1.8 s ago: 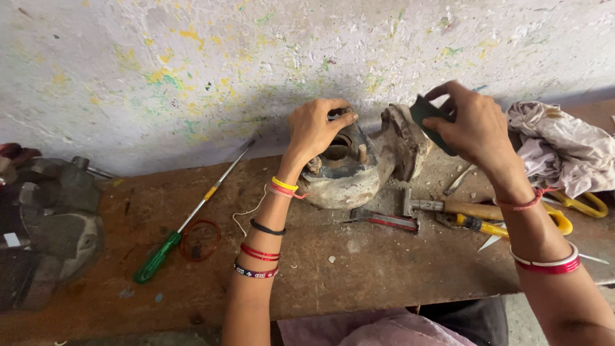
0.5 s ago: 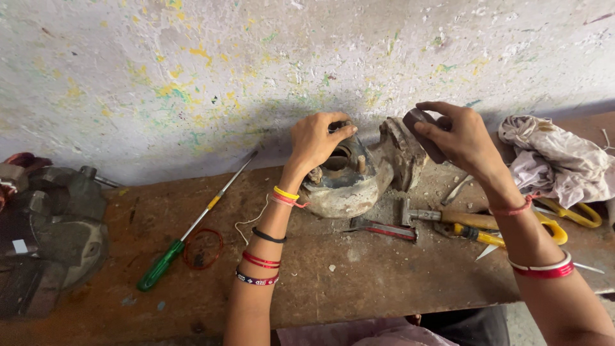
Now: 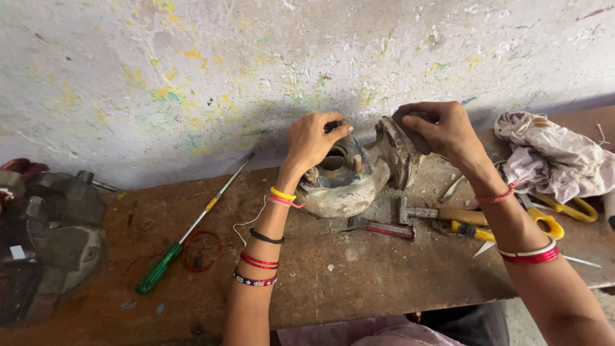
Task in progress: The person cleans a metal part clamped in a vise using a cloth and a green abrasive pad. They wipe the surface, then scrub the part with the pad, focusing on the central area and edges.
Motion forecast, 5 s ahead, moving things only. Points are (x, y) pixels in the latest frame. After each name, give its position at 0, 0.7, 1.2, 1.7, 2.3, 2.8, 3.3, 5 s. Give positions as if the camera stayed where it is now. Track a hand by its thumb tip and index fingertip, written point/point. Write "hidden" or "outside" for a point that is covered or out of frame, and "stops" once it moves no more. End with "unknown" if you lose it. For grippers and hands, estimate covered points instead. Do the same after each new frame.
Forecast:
green abrasive pad: (413, 130) (426, 140) (428, 143) (424, 138) (425, 144) (418, 130) (422, 132) (439, 179)
right hand: (408, 121)/(403, 115) (417, 130)/(407, 117) (418, 134)/(406, 122) (415, 131)/(404, 122) (419, 136)/(408, 127) (414, 120)/(419, 100) (415, 120)/(418, 101) unknown

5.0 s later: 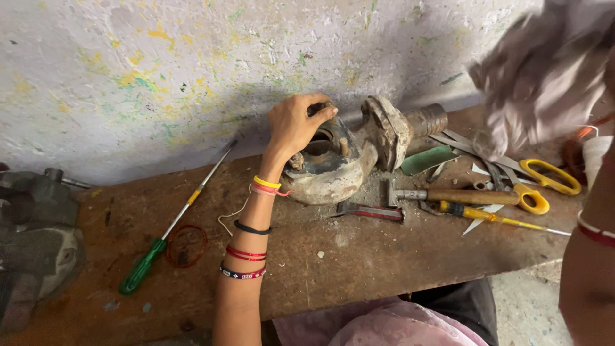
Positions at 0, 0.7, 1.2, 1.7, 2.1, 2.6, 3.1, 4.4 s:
pale pinkish-white cloth: hidden (317, 77) (369, 120) (371, 112) (362, 72) (387, 131) (437, 94) (430, 121)
left hand: (335, 111)/(327, 103) (315, 104)/(310, 46) (339, 112)/(332, 84) (336, 123)/(329, 94) (336, 123)/(312, 78) (329, 119)/(329, 102) (324, 116)/(331, 98) (316, 124)/(302, 67)

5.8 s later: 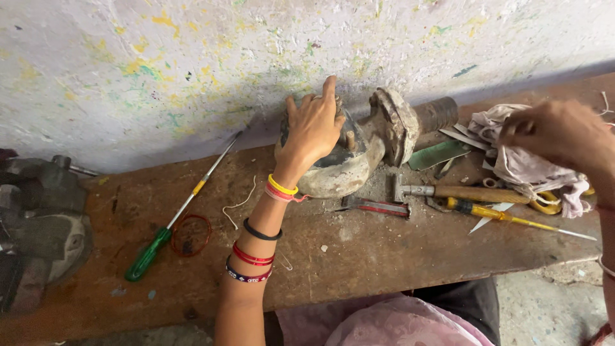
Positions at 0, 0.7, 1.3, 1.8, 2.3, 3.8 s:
green abrasive pad: (437, 155) (437, 155) (437, 155) (437, 155) (437, 155) (458, 91)
small rusty metal tube: (489, 183) (475, 154) (343, 140) (365, 114) (395, 105) (406, 117)
left hand: (341, 118)/(328, 75) (336, 114)/(329, 72) (329, 112)/(327, 69) (334, 99)/(336, 70) (394, 128)/(387, 89) (408, 128)/(403, 112)
right hand: (502, 147)/(503, 139) (468, 159)/(473, 156) (352, 140)/(336, 130) (369, 118)/(358, 107) (403, 104)/(397, 96) (474, 94)/(473, 88)

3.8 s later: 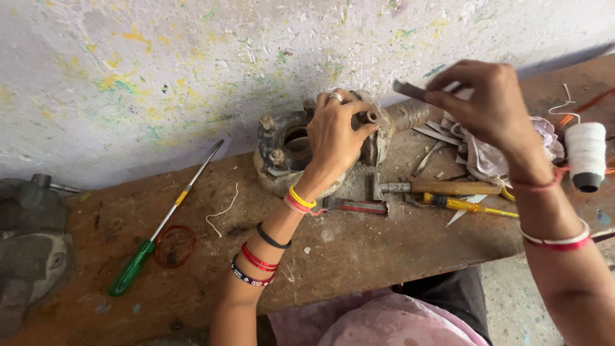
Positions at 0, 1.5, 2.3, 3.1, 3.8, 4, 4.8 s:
green abrasive pad: (413, 91) (373, 107) (394, 102) (336, 110) (313, 97) (312, 100) (313, 104)
small rusty metal tube: (366, 118) (352, 120) (340, 102) (307, 140) (306, 135) stops
left hand: (375, 129)/(369, 114) (373, 127)/(359, 114) (351, 102)/(342, 95) (314, 147)/(306, 137) (315, 146)/(309, 130) (314, 145)/(321, 121) (318, 142)/(305, 129)
right hand: (433, 94)/(432, 89) (370, 113)/(388, 111) (386, 100)/(397, 102) (336, 110)/(330, 89) (316, 98)/(313, 83) (315, 100)/(311, 86) (314, 102)/(311, 88)

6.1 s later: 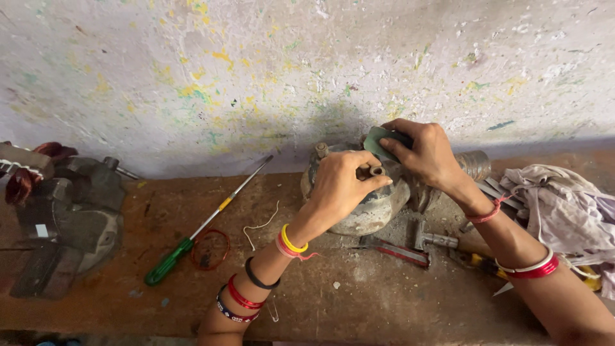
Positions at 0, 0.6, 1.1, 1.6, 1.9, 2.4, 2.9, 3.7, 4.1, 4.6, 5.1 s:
left hand: (389, 179)/(377, 168) (382, 185)/(381, 166) (387, 189)/(380, 170) (386, 187)/(375, 157) (374, 180)/(369, 148) (388, 181)/(374, 150) (374, 178)/(370, 147) (390, 190)/(372, 152) (382, 186)/(366, 154) (381, 181)/(374, 153) (381, 185)/(371, 151)

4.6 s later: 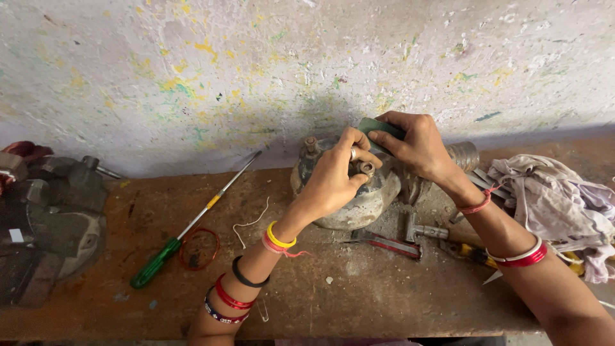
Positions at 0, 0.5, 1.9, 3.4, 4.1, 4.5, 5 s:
green abrasive pad: (379, 131) (379, 131) (390, 121) (360, 146) (362, 160) (361, 154) (359, 152)
left hand: (373, 174)/(366, 145) (373, 177)/(363, 143) (370, 183)/(354, 165) (368, 182)/(344, 122) (365, 180)/(346, 121) (368, 180)/(348, 121) (371, 180)/(350, 124)
right hand: (376, 136)/(377, 127) (376, 135)/(378, 126) (380, 130)/(382, 130) (355, 157)/(371, 150) (355, 155)/(373, 151) (358, 153)/(372, 148) (357, 157)/(373, 154)

